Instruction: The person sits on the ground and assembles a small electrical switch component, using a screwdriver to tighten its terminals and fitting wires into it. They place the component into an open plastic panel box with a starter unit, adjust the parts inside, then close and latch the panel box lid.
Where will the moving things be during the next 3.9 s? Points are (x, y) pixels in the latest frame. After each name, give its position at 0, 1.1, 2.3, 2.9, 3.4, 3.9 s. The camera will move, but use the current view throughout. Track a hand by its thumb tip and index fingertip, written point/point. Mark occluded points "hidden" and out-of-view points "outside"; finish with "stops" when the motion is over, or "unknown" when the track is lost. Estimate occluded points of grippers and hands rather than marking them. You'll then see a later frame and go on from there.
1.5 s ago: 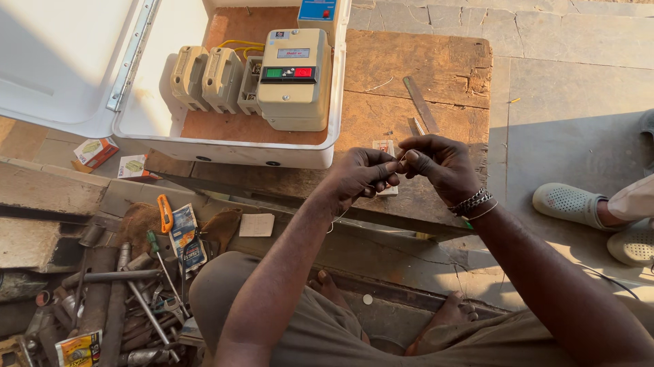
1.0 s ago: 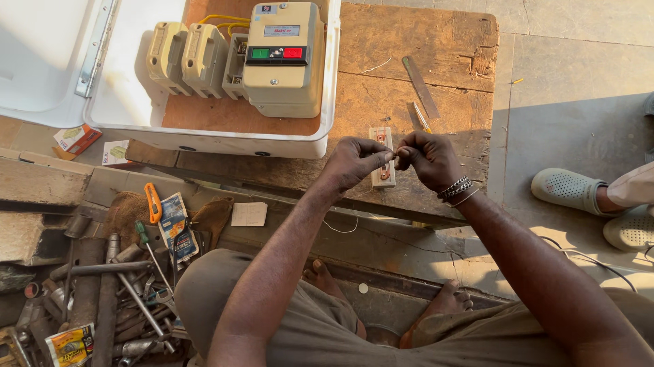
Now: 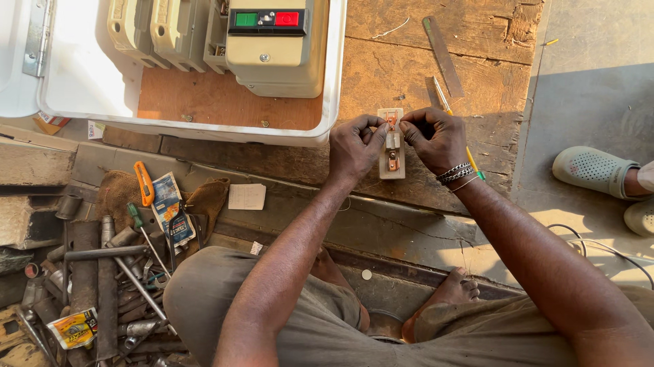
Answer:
white porcelain fuse carrier with copper contacts: (391, 145) (388, 143) (391, 147) (398, 146) (397, 149) (404, 141)
thin silver fuse wire: (347, 207) (347, 207) (356, 211) (354, 208) (356, 207) (339, 191)
left hand: (385, 127)/(380, 129) (380, 123)/(376, 127) (403, 144)/(384, 129) (404, 150)/(397, 131) stops

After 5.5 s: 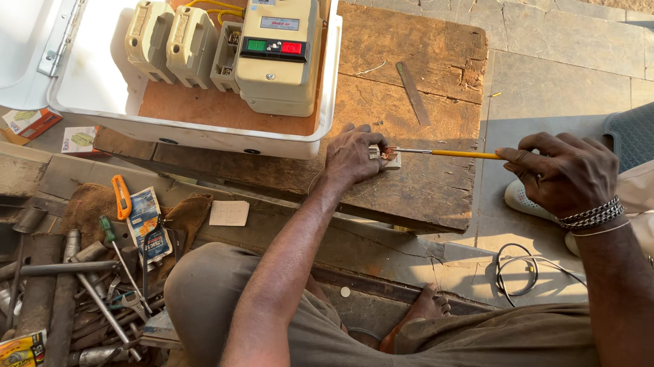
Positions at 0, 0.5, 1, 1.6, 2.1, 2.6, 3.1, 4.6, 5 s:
long yellow screwdriver with green handle: (488, 156) (477, 149) (478, 146) (477, 158) (472, 148) (472, 150) (477, 147) (472, 138) (475, 143)
right hand: (507, 165)/(504, 156) (511, 147)/(498, 147) (505, 141)/(497, 142) (503, 174)/(520, 152) (511, 162)/(517, 139) (526, 144)/(525, 146) (527, 143)/(528, 145) (508, 151)/(524, 133) (507, 149)/(530, 143)

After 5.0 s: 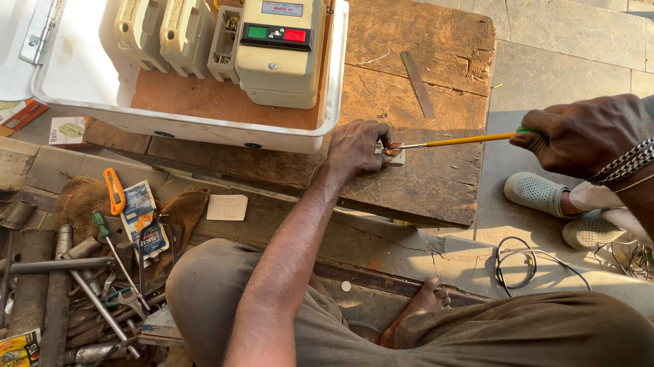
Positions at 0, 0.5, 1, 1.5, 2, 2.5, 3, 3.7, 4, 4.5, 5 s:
white porcelain fuse carrier with copper contacts: (382, 152) (379, 150) (379, 149) (392, 157) (398, 161) (392, 165) (389, 163) (386, 165) stops
long yellow screwdriver with green handle: (490, 138) (508, 144) (443, 133) (445, 125) stops
thin silver fuse wire: (314, 171) (310, 171) (318, 163) (350, 158) (360, 153) (481, 72) (350, 116) (424, 141) (427, 137) (415, 144) (407, 149)
left hand: (388, 159)/(382, 148) (383, 160)/(384, 147) (399, 160)/(369, 142) (401, 189)/(374, 122) (386, 186)/(399, 114) (379, 194)/(400, 125) (403, 164)/(393, 130) (389, 154)/(390, 133) stops
right hand: (516, 142)/(538, 136) (522, 148)/(531, 157) (419, 158)/(424, 133) (405, 126)/(407, 103) (425, 133)/(426, 92) (506, 99)/(507, 51) (418, 155)/(401, 139) (418, 166)/(410, 158) (415, 164)/(407, 154) (408, 167)/(403, 157) (406, 167)/(399, 163)

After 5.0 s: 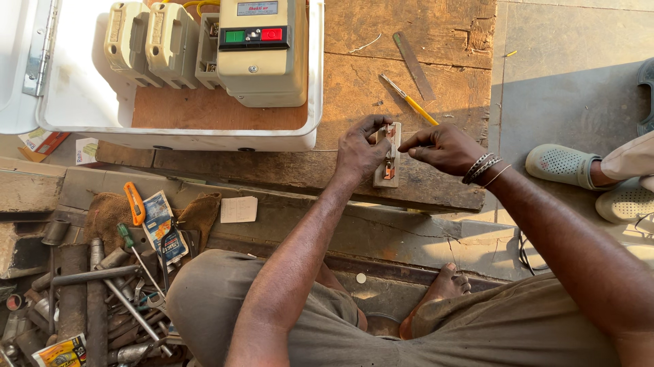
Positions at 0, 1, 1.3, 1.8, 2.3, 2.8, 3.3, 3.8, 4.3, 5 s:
white porcelain fuse carrier with copper contacts: (388, 155) (394, 142) (396, 142) (390, 139) (390, 139) (390, 141) (389, 142) (390, 140) stops
long yellow screwdriver with green handle: (429, 119) (429, 119) (429, 119) (487, 158) (494, 156) (486, 158) (477, 161) (474, 163) (471, 163) (456, 141)
thin silver fuse wire: (409, 135) (383, 116) (318, 153) (328, 143) (329, 142) (410, 122) stops
left hand: (387, 139)/(388, 122) (385, 142)/(390, 133) (391, 147)/(393, 131) (398, 142)/(388, 127) (394, 141)/(390, 133) (397, 142)/(389, 136) (399, 142)/(391, 135) (402, 142)/(391, 135) (401, 140)/(391, 134) (395, 138)/(393, 131)
right hand: (409, 154)/(401, 149) (377, 109)/(379, 93) (444, 85)/(466, 81) (546, 164)/(548, 161) (532, 154)/(550, 129) (520, 152)/(535, 126) (519, 154)/(535, 127) (519, 159)/(535, 130) (521, 153)/(543, 135) (559, 155)/(557, 137)

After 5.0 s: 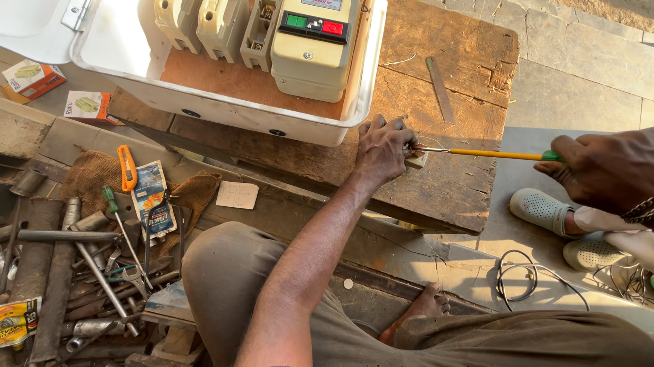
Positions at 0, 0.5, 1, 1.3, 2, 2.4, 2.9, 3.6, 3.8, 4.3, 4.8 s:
white porcelain fuse carrier with copper contacts: (410, 155) (411, 155) (410, 155) (410, 156) (410, 155) (412, 154) (411, 155) (413, 156) (411, 156) (411, 157) (394, 147)
long yellow screwdriver with green handle: (514, 155) (513, 152) (517, 156) (515, 151) (518, 159) (521, 164) (521, 161) (517, 159) (514, 158) (515, 161) (461, 122)
thin silver fuse wire: (429, 139) (429, 138) (428, 139) (428, 138) (429, 136) (431, 136) (430, 137) (431, 138) (430, 139) (430, 138) (420, 175)
left hand: (411, 153)/(410, 147) (416, 153)/(411, 148) (409, 152)/(410, 147) (412, 152)/(411, 147) (411, 152)/(410, 147) (401, 152)/(413, 145) (409, 152)/(411, 147) (410, 151)/(410, 148) (410, 150)/(410, 148) (414, 153)/(409, 149) (408, 155)/(371, 124)
right hand: (559, 194)/(561, 178) (537, 172)/(568, 151) (546, 175)/(546, 157) (547, 173)/(545, 147) (553, 178)/(544, 163) (544, 183)/(545, 168) (557, 176)/(546, 163) (549, 185)/(546, 164) (542, 181)/(529, 170) (535, 177)/(544, 164) (475, 155)/(480, 145)

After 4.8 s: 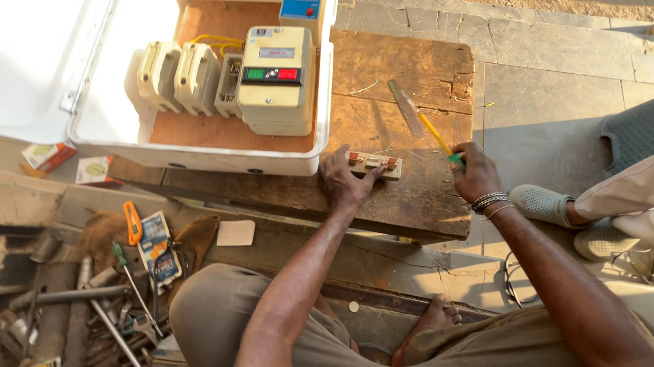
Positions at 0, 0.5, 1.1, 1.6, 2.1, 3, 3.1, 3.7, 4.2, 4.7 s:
white porcelain fuse carrier with copper contacts: (372, 165) (405, 168) (376, 158) (372, 168) (352, 149) (215, 49) (226, 52) (234, 62) (240, 63) (234, 61)
long yellow screwdriver with green handle: (434, 133) (410, 134) stops
thin silver fuse wire: (402, 189) (287, 196) (394, 226) (413, 248) (418, 275) (371, 243) (371, 238) (375, 244) (364, 255) (359, 256)
left hand: (386, 171)/(347, 148) (407, 173)/(402, 145) (355, 128)/(378, 132) (393, 143)/(391, 142) (348, 128)/(365, 129) (209, 44)/(207, 17) (227, 53)/(222, 24) (234, 60)/(227, 34) (239, 65)/(234, 40) (235, 95)/(232, 33)
right hand: (453, 161)/(456, 151) (412, 204)/(408, 158) (422, 181)/(424, 179) (418, 198)/(420, 196) (412, 233)/(417, 231) (366, 179)/(367, 180) (367, 177)/(369, 179) (368, 181)/(371, 182) stops

